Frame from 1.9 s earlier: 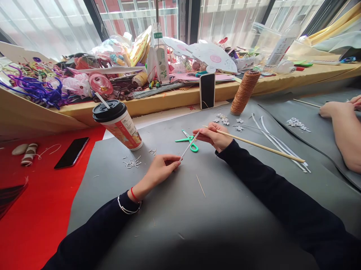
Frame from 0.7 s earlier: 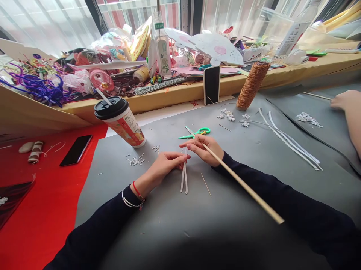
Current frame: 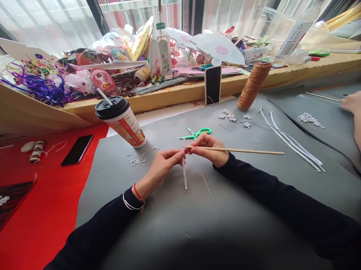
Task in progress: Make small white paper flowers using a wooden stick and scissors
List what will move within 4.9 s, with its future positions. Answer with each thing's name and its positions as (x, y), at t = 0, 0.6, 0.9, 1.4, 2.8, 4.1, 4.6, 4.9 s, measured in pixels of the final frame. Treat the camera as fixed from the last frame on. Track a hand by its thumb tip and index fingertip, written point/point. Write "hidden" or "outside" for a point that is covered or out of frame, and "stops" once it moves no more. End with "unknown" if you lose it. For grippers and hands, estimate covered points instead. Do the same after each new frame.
long wooden stick: (234, 150) (233, 147) (232, 146) (249, 140) (236, 197) (227, 204) (234, 201) (244, 201)
white paper strip: (184, 167) (185, 168) (184, 166) (185, 165) (195, 173) (191, 157) (188, 158) (187, 158)
right hand: (192, 151)/(196, 148) (194, 148)/(200, 148) (194, 148)/(200, 148) (210, 132)/(190, 142) (191, 164)/(206, 158) (190, 158)/(203, 154) (189, 158)/(202, 151) (191, 156)/(202, 150)

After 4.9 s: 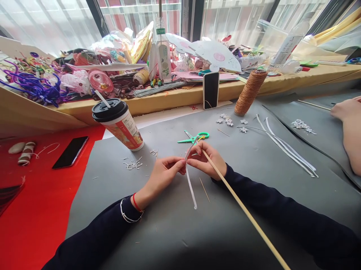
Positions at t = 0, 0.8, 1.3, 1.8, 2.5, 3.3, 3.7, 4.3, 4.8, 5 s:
long wooden stick: (244, 208) (221, 200) (219, 208) (264, 181) (235, 208) (226, 209) (234, 211) (214, 200) (219, 202) (219, 203)
white paper strip: (186, 163) (185, 160) (191, 175) (189, 171) (191, 172) (192, 168) (189, 165) (189, 163) (191, 164) (191, 166)
left hand: (186, 161)/(189, 164) (184, 160)/(185, 160) (184, 160)/(189, 160) (190, 167)/(193, 171) (191, 168)/(194, 172) (192, 169)/(194, 174) (193, 172)/(194, 177) (189, 165)/(189, 166) (190, 166)/(191, 169) (192, 168)/(191, 167)
right hand: (190, 161)/(201, 155) (193, 159)/(209, 163) (194, 176)/(208, 187) (191, 160)/(204, 156) (195, 167)/(214, 167) (196, 168)/(207, 163) (192, 170)/(201, 162) (194, 163)/(204, 168) (196, 167)/(207, 170) (194, 169)/(208, 173)

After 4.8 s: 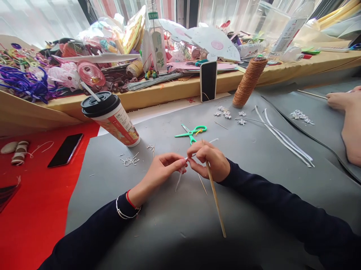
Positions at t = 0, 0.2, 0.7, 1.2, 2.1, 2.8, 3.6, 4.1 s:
long wooden stick: (215, 196) (215, 197) (215, 202) (229, 212) (232, 211) (235, 207) (257, 161) (208, 189)
white paper strip: (187, 159) (187, 161) (187, 160) (186, 160) (183, 156) (183, 158) (182, 159) (180, 145)
left hand: (186, 161)/(187, 163) (188, 163)/(187, 162) (186, 161)/(188, 161) (185, 159)/(188, 162) (182, 156)/(182, 156) (180, 155)/(179, 153) (178, 152)/(180, 151) (180, 144)/(181, 143)
right hand: (192, 161)/(203, 164) (191, 164)/(204, 167) (193, 161)/(207, 168) (192, 159)/(205, 163) (187, 158)/(205, 156) (184, 166)/(199, 157) (185, 154)/(196, 156) (183, 153)/(185, 145)

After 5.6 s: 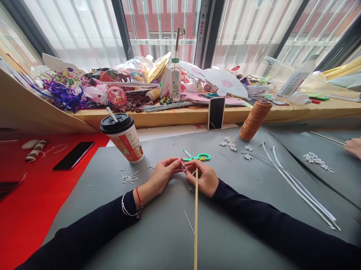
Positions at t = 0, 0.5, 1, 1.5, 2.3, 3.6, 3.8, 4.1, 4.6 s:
long wooden stick: (196, 218) (198, 219) (200, 225) (204, 222) (208, 226) stops
white paper strip: (184, 167) (183, 170) (181, 175) (186, 173) stops
left hand: (181, 161)/(184, 160) (183, 164)/(186, 165) (185, 169)/(187, 167) (186, 173)/(190, 170) (185, 175)/(189, 169) (184, 173)/(185, 170) (183, 173)/(185, 171) (183, 172)/(185, 172) (185, 174)/(186, 172)
right hand: (187, 174)/(184, 167) (188, 174)/(185, 171) (187, 176)/(187, 176) (188, 175)/(188, 173) (190, 173)/(197, 178) (194, 170)/(204, 176) (194, 170)/(204, 176) (194, 172)/(204, 178) (192, 173)/(197, 177)

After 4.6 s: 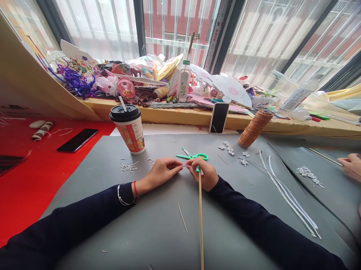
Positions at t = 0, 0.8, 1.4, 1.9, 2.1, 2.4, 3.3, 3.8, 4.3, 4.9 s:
long wooden stick: (201, 216) (189, 214) (193, 215) (201, 218) (197, 223) (194, 220) (222, 215) (240, 218) (227, 219) (230, 226)
white paper strip: (185, 166) (184, 160) (182, 160) (184, 174) (184, 173) (185, 167) (185, 173) (184, 177) (186, 169) (189, 180)
left hand: (183, 168)/(185, 166) (184, 163)/(187, 163) (182, 162)/(187, 166) (186, 170)/(188, 175) (186, 171)/(188, 177) (185, 167)/(188, 173) (186, 170)/(185, 179) (187, 173)/(188, 180) (187, 174)/(182, 181) (185, 185)/(180, 190)
right hand: (190, 168)/(195, 172) (186, 167)/(191, 173) (189, 166)/(196, 170) (192, 169)/(196, 175) (191, 169)/(196, 175) (189, 169)/(196, 176) (188, 170)/(200, 169) (188, 172)/(202, 169) (190, 167)/(205, 170) (192, 181)/(190, 181)

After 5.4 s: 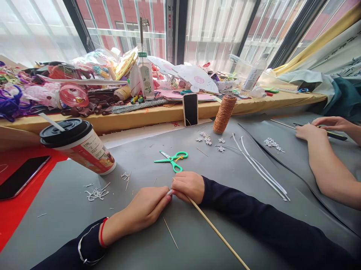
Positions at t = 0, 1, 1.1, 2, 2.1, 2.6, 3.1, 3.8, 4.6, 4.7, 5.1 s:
long wooden stick: (215, 230) (223, 232) (223, 232) (218, 230) (219, 231) (225, 230) (216, 227) (223, 234) (199, 154) (201, 156) (212, 159)
white paper strip: (170, 193) (174, 201) (173, 200) (173, 194) (172, 194) (172, 195) (170, 187) (175, 195) (164, 189) stops
left hand: (170, 198)/(166, 205) (173, 202)/(167, 219) (173, 200)/(168, 217) (167, 198)/(170, 205) (167, 197)/(170, 205) (168, 195)/(173, 201) (167, 191)/(169, 196) (170, 201)/(168, 204) (163, 194)/(171, 185) stops
right hand: (172, 192)/(176, 193) (175, 208)/(176, 198) (175, 205)/(177, 198) (175, 197)/(177, 194) (175, 197)/(176, 194) (175, 194)/(176, 195) (172, 191)/(170, 185) (175, 196)/(183, 192) (205, 167)/(215, 172) (208, 167)/(218, 171) (217, 165)/(221, 159)

